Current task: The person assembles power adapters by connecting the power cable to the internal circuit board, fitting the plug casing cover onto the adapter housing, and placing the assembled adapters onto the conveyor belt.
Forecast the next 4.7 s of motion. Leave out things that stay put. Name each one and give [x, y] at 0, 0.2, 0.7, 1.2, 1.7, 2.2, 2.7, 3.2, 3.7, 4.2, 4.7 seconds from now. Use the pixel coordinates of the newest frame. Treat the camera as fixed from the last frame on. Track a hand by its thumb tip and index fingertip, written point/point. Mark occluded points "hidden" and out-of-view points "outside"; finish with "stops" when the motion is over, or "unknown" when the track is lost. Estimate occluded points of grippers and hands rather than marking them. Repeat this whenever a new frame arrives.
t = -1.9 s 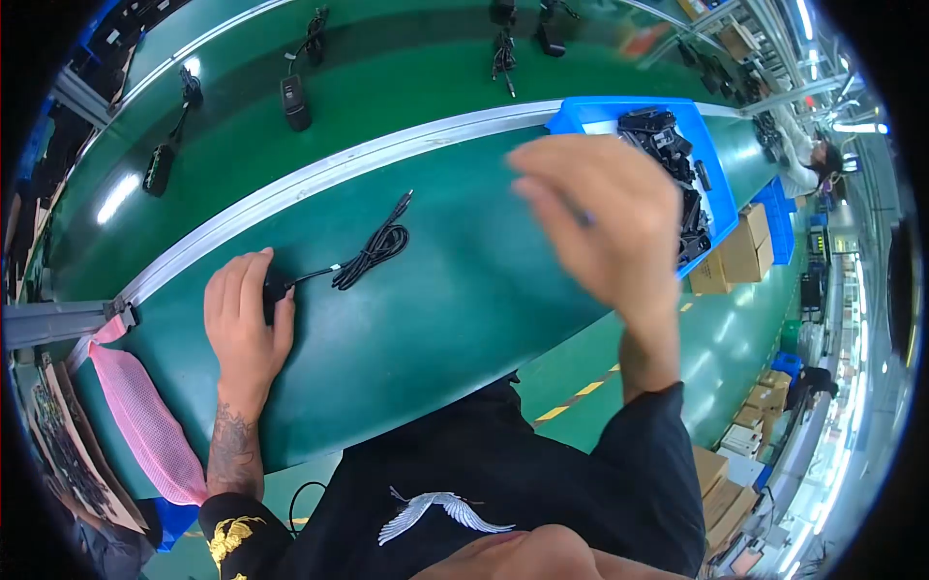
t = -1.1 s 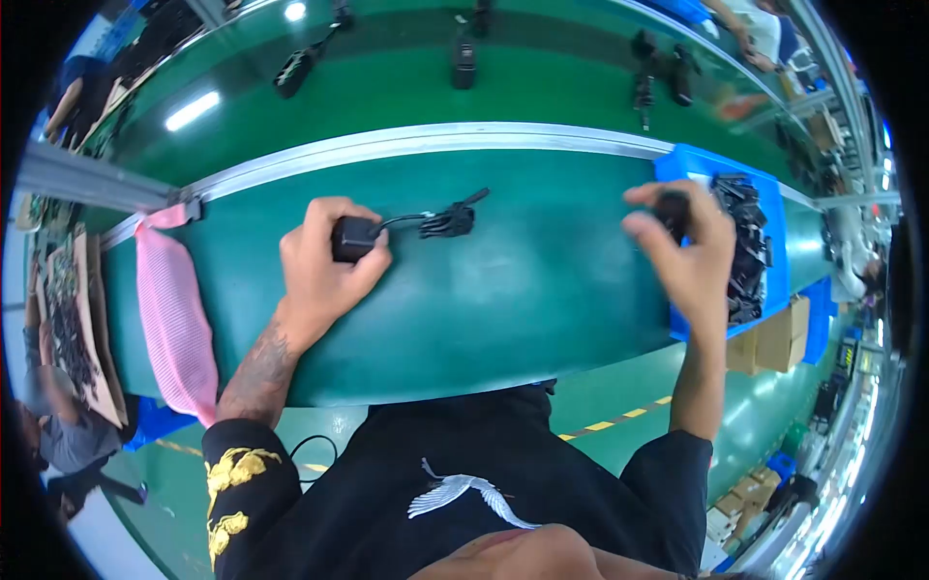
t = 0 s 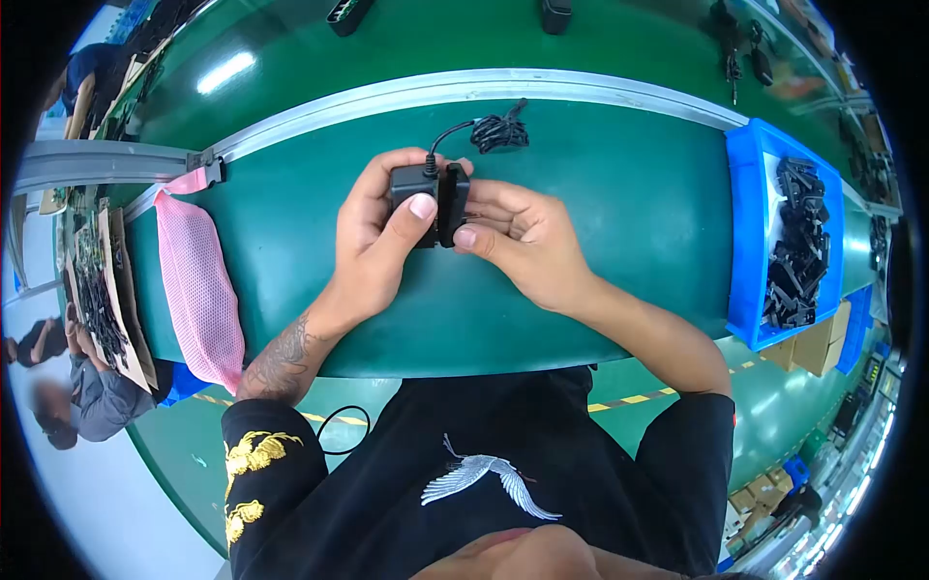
black power adapter with cable: [414, 200] [420, 202] [426, 205] [413, 234] [409, 229] [420, 253] outside [572, 0] [604, 7] stops
black plug casing cover: [453, 204] [454, 206] [452, 209] [435, 233] [425, 243] [454, 278] hidden hidden hidden hidden hidden
black power adapter with cable: [348, 13] [348, 13] [348, 13] [348, 13] [348, 13] [348, 13] [348, 13] [348, 13] outside [381, 255] [422, 226]
left hand: [428, 199]/[434, 157] [430, 199]/[437, 160] [439, 211]/[440, 165] [461, 238]/[429, 199] [421, 230]/[435, 186] [452, 288]/[467, 225] [446, 219]/[448, 154] [480, 264]/[478, 251] [479, 272]/[471, 255] [440, 194]/[482, 177] [448, 240]/[478, 202]
right hand: [458, 233]/[444, 187] [457, 238]/[443, 194] [453, 243]/[442, 195] [443, 259]/[433, 223] [422, 308]/[420, 218] [447, 329]/[434, 267] outside [553, 4]/[593, 22] [436, 2]/outside [419, 271]/[379, 141] [500, 219]/[486, 158]

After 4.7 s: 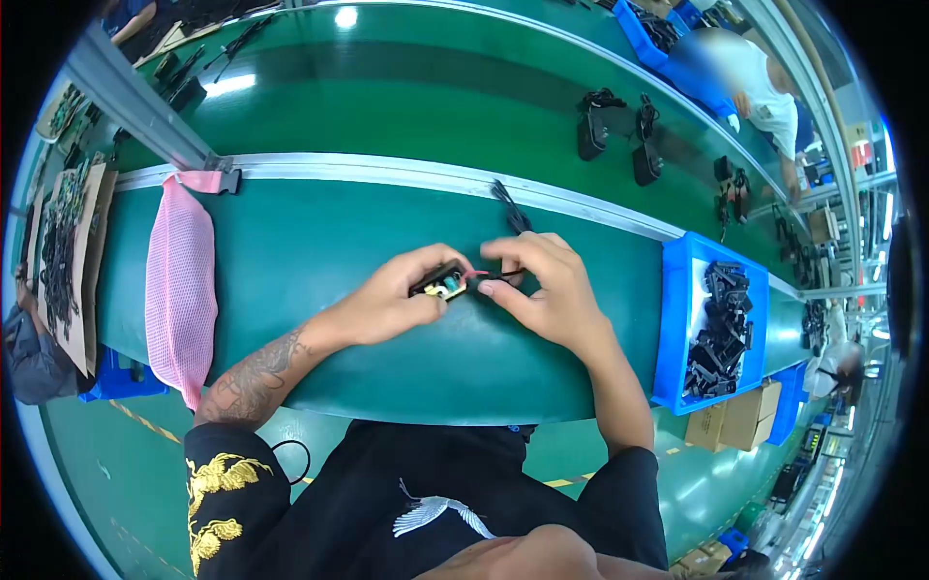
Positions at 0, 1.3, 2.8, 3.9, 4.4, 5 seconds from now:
black power adapter with cable: [440, 283] [429, 312] [437, 311] [433, 306] stops
left hand: [446, 301]/[471, 276] [442, 301]/[450, 315] [447, 305]/[440, 329] [441, 318]/[441, 281] [436, 320]/[440, 285] [443, 309]/[448, 267]
right hand: [485, 292]/[488, 244] [467, 310]/[466, 300] [469, 311]/[468, 297] [459, 321]/[464, 305] [456, 326]/[461, 312] [457, 318]/[463, 308]

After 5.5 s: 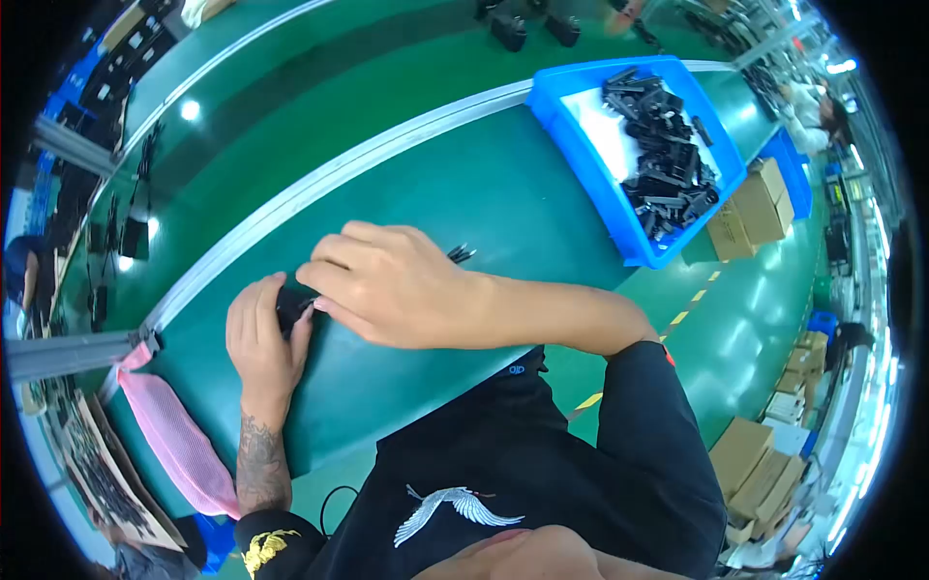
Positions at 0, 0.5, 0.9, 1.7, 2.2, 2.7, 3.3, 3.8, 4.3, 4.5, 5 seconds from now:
black power adapter with cable: [292, 306] [262, 308] [267, 324] [262, 316] [260, 319] [259, 318] [264, 324] [271, 328] [278, 344] [279, 348] [285, 348]
black plug casing cover: hidden hidden [576, 133] [342, 241] [352, 247] [308, 295] [314, 309] [306, 318] [309, 331] [309, 337] [312, 339]
left hand: [301, 309]/[279, 277] [275, 298]/[276, 274] [242, 290]/[295, 279] [275, 295]/[289, 273] [293, 308]/[262, 293] [277, 306]/[265, 283] [279, 309]/[273, 289] [291, 319]/[279, 287] [315, 338]/[288, 305] [330, 335]/[294, 307] [282, 331]/[302, 298]
right hand: [334, 306]/[320, 283] [665, 182]/[661, 164] [588, 154]/[578, 110] [381, 237]/[330, 227] [365, 265]/[356, 237] [322, 313]/[306, 288] [324, 331]/[309, 311] [323, 343]/[303, 312] [328, 355]/[308, 331] [326, 354]/[305, 333] [330, 394]/[295, 316]

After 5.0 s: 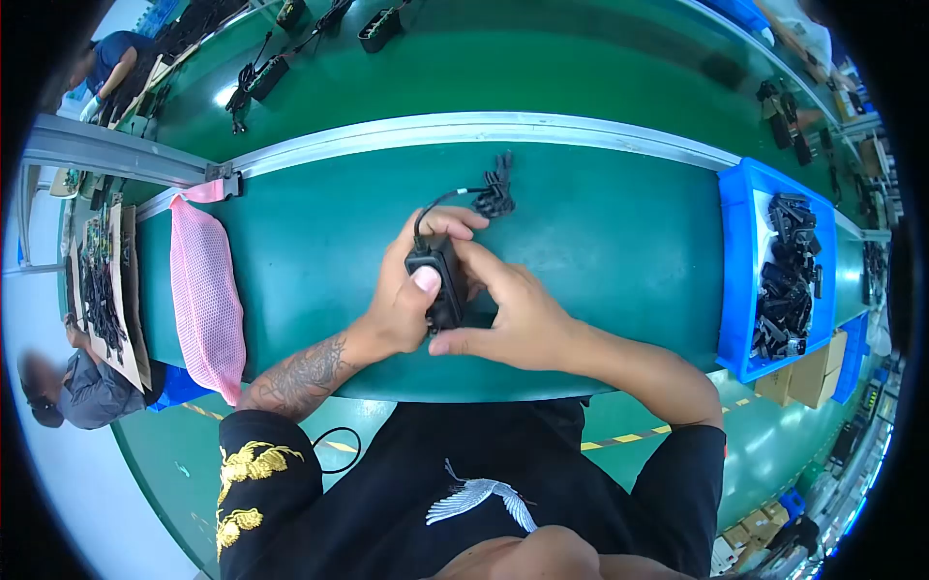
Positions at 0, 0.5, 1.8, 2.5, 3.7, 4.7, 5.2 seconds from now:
black power adapter with cable: [433, 283] [444, 255] hidden [677, 95] stops
black plug casing cover: [453, 283] [470, 274] hidden hidden hidden hidden hidden
black power adapter with cable: [380, 29] [380, 29] [380, 29] [413, 274] [427, 263] [434, 276] [439, 249]
left hand: [439, 263]/[461, 235] [468, 274]/[476, 231] [461, 271]/[464, 244] [440, 222]/[480, 225] [450, 273]/[458, 273] [446, 294]/[451, 259] [445, 256]/[444, 209]
right hand: [435, 346]/[438, 247] [449, 330]/[445, 269] [430, 39]/outside [430, 309]/[408, 191] [480, 277]/[476, 263] [503, 283]/[483, 268] [495, 284]/[483, 254]

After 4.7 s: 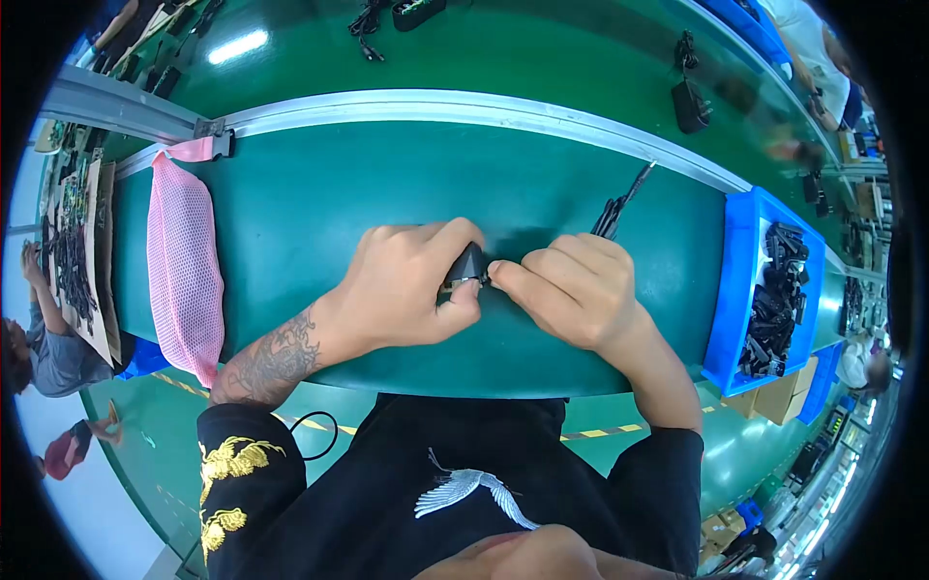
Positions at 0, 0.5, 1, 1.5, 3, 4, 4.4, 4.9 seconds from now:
black power adapter with cable: [463, 271] [458, 237] [406, 196] [385, 205] [430, 217] [433, 244] [422, 252] [419, 257]
black plug casing cover: hidden hidden [785, 283] [794, 281] [458, 222] [463, 243] [454, 255] [448, 260]
left hand: [458, 287]/[468, 249] [463, 246]/[472, 196] [435, 200]/[428, 151] [427, 207]/[406, 157] [443, 208]/[449, 167] [452, 263]/[445, 198] [442, 272]/[442, 207] [465, 280]/[444, 219]
right hand: [522, 281]/[508, 265] [521, 284]/[517, 253] [780, 290]/[789, 271] [785, 290]/[802, 280] [468, 250]/[459, 199] [459, 283]/[460, 233] [453, 294]/[460, 242] [451, 295]/[459, 250]

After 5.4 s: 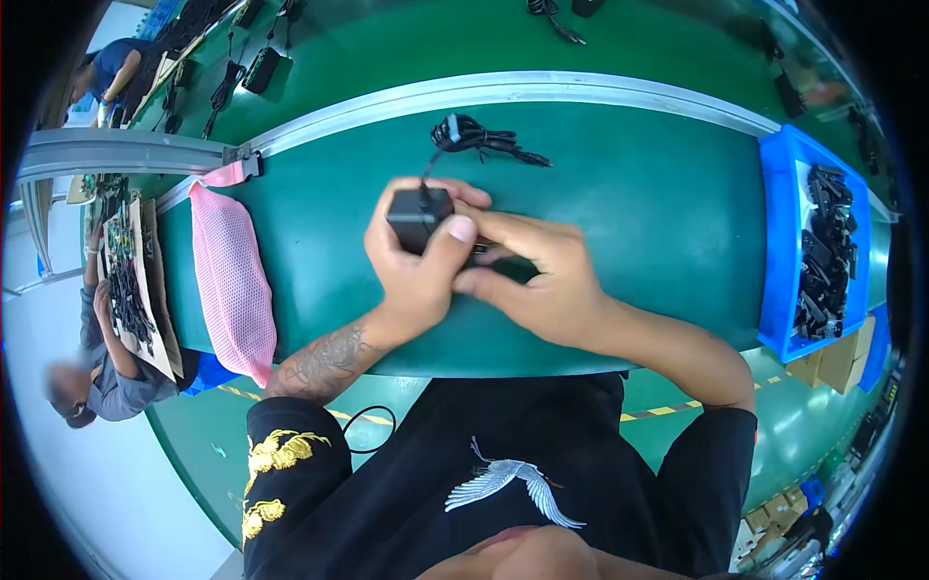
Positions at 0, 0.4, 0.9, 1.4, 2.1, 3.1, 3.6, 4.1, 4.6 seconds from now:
black power adapter with cable: [418, 219] [470, 223] [461, 217] outside [521, 15] stops
black plug casing cover: [447, 223] [490, 234] [483, 222] hidden hidden hidden hidden hidden hidden
black power adapter with cable: [586, 6] [586, 6] [586, 6] [586, 6] [644, 16] [529, 272] [538, 273] [522, 249] [486, 245]
left hand: [462, 216]/[448, 191] [483, 227]/[493, 189] [490, 222]/[491, 189] [434, 184]/[451, 138] [469, 189]/[475, 161] [463, 175]/[450, 140] [473, 186]/[455, 142] [453, 166]/[452, 135] [510, 239]/[512, 222]
right hand: [459, 288]/[456, 213] [461, 291]/[464, 206] [467, 275]/[469, 205] outside [636, 15]/outside [511, 298]/[515, 255] [559, 295]/[533, 241] [548, 268]/[532, 225] [555, 264]/[556, 222]

